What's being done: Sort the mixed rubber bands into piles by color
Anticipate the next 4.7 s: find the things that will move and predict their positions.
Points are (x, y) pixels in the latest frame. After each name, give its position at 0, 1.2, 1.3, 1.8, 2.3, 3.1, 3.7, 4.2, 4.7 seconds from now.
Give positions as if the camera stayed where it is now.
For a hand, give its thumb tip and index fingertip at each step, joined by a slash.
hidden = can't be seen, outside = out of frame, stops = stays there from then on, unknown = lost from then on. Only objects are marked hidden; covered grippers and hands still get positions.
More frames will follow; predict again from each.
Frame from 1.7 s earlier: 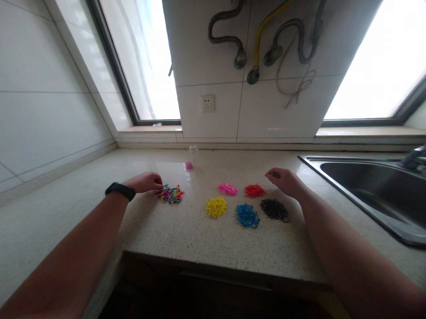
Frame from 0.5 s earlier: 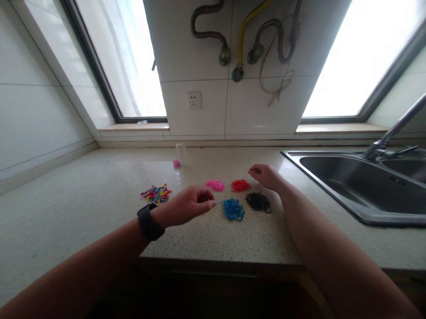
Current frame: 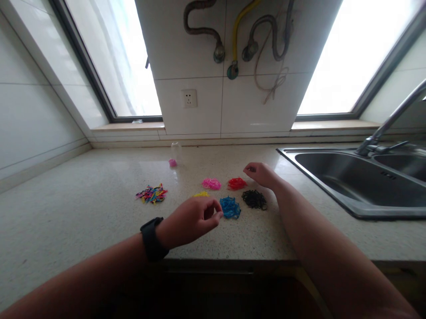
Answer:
red rubber band: hidden hidden hidden hidden hidden (172, 190) (184, 188) (237, 168) (245, 171)
red rubber band: hidden hidden hidden hidden hidden (167, 192) (182, 198) stops
left hand: (222, 216)/(219, 218) (235, 249)/(230, 247) (241, 271)/(240, 257) (234, 281)/(248, 268) (233, 282)/(234, 269) (231, 281)/(232, 270) (231, 283)/(234, 270) (231, 278)/(231, 271) (233, 280)/(235, 269)
right hand: (245, 171)/(244, 172) (244, 172)/(243, 174) (244, 172)/(242, 174) (234, 173)/(233, 175) (179, 188)/(177, 186) (178, 187)/(178, 188) (191, 187)/(190, 187) (238, 171)/(239, 173) (248, 171)/(245, 174)

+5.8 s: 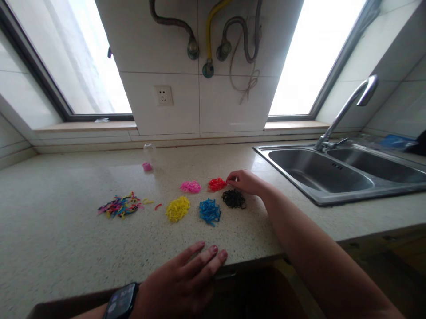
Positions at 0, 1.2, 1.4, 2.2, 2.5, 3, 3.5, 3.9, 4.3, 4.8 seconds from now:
red rubber band: (158, 206) (158, 206) (157, 206) (162, 202) (169, 203) (183, 209) (189, 202) (207, 182) (210, 183) hidden
left hand: (215, 287)/(220, 276) (151, 201)/(152, 202) (155, 205)/(152, 207) (160, 203)/(156, 207) (170, 205)/(167, 211) (184, 210)/(179, 218) (187, 204)/(186, 209) (206, 182)/(200, 187) (208, 182)/(204, 186) (206, 184)/(200, 188)

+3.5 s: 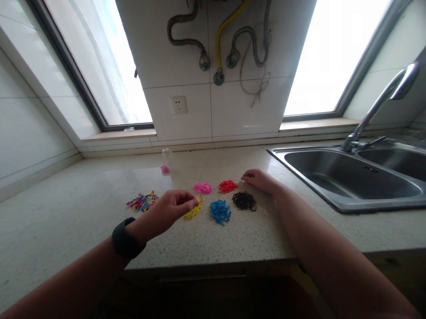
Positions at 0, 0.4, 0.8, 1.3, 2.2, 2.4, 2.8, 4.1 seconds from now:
red rubber band: (200, 200) (217, 183) (221, 185) hidden hidden hidden hidden hidden
yellow rubber band: (165, 200) (165, 200) (165, 200) (165, 200) (165, 200) (165, 200) (165, 200) (177, 192)
left hand: (198, 202)/(197, 207) (217, 184)/(211, 188) (219, 184)/(215, 187) (217, 186)/(211, 190) (194, 254)/(182, 260) stops
right hand: (243, 178)/(242, 181) (243, 178)/(242, 180) (243, 178)/(242, 180) (243, 178)/(242, 180) (243, 180)/(243, 183) (238, 175)/(238, 178) (186, 190)/(186, 190) (183, 191)/(182, 192)

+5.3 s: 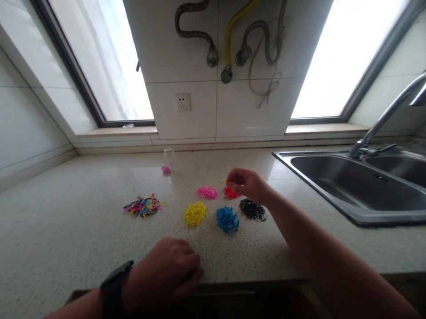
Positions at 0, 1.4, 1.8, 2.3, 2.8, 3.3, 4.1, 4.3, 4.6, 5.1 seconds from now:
yellow rubber band: (226, 183) (204, 206) (200, 212) hidden hidden hidden hidden hidden hidden hidden
yellow rubber band: hidden hidden hidden hidden hidden hidden hidden hidden (167, 207) (182, 218)
left hand: (199, 271)/(188, 279) (200, 269)/(189, 277) (200, 271)/(189, 277) (199, 271)/(188, 276) (198, 274)/(184, 278) (177, 219)/(177, 222) (162, 205)/(162, 207) (162, 205)/(162, 207) (168, 203)/(167, 205) (185, 217)/(183, 214)
right hand: (226, 185)/(229, 184) (209, 207)/(209, 207) (207, 212)/(204, 211) (229, 185)/(227, 184) (248, 179)/(248, 180) stops

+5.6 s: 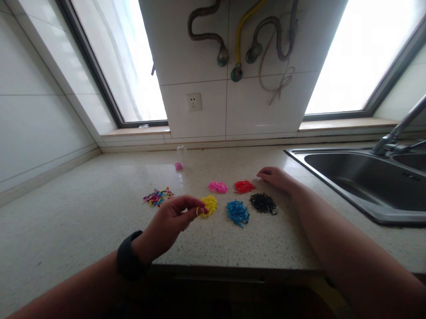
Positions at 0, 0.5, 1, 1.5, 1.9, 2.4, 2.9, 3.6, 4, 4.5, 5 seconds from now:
pink rubber band: hidden hidden hidden hidden hidden hidden hidden hidden hidden (209, 179) (248, 157)
left hand: (202, 210)/(202, 208) (202, 208)/(201, 208) (196, 203)/(196, 204) (195, 207)/(198, 204) (192, 207)/(193, 208) (206, 255)/(191, 258) (211, 275)/(197, 273) (211, 275)/(199, 272) (212, 273)/(200, 270) stops
right hand: (258, 175)/(258, 177) (258, 175)/(258, 178) (258, 176)/(258, 178) (258, 176)/(257, 178) (258, 176)/(257, 178) (258, 176)/(257, 178) (250, 174)/(249, 175) (175, 203)/(180, 198) (175, 202)/(179, 199) (210, 180)/(212, 181) (250, 160)/(251, 161)

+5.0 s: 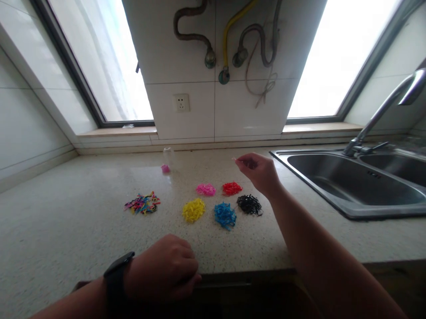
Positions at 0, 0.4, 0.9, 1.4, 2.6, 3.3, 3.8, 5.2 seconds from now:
pink rubber band: (234, 159) (230, 162) (223, 165) (210, 184) hidden hidden hidden hidden
left hand: (196, 278)/(183, 281) (195, 278)/(182, 281) (196, 278)/(183, 280) (196, 277)/(184, 278) (196, 276)/(183, 279) (161, 201)/(155, 212) (137, 194)/(138, 193) (168, 198)/(168, 200)
right hand: (236, 162)/(237, 163) (234, 168)/(234, 168) (227, 172)/(228, 172) (211, 184)/(211, 183) (248, 173)/(247, 174) stops

